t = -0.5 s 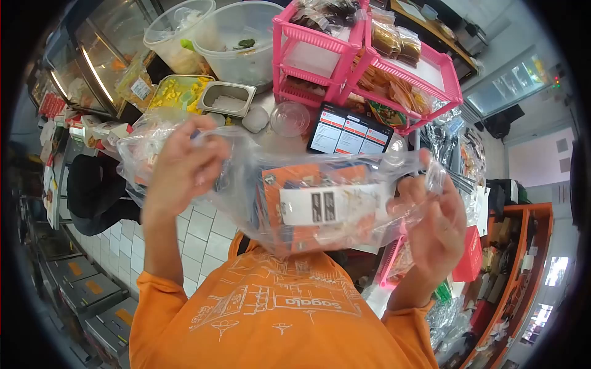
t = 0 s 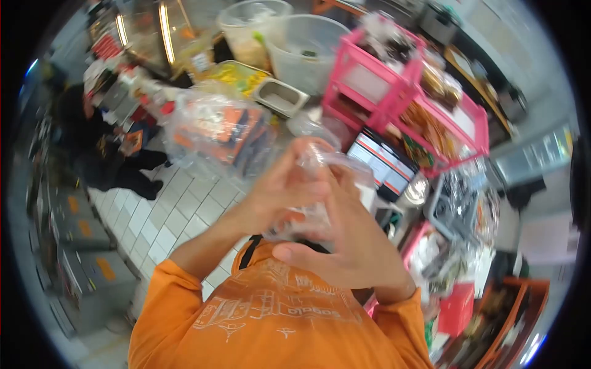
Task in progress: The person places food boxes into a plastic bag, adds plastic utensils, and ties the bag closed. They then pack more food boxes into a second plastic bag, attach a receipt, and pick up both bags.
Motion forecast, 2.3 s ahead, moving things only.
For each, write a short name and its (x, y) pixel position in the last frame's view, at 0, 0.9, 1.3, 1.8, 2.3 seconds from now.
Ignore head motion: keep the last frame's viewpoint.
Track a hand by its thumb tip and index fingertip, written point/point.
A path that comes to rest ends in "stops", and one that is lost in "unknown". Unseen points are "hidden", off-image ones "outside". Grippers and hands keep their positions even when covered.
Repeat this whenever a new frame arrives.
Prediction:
clear plastic bag of food boxes with white receipt: (319, 198) (53, 217) (58, 216) (57, 225) (71, 298)
clear plastic bag of orange and navy food boxes: (220, 132) (220, 132) (219, 134) (224, 136) (237, 340)
left hand: (323, 186)/(327, 146) (37, 201)/(63, 181) (33, 172)/(44, 169) (32, 178)/(49, 174) (31, 239)/(54, 278)
right hand: (285, 244)/(315, 153) (170, 92)/(178, 80) (164, 108)/(177, 92) (179, 137)/(190, 149) outside

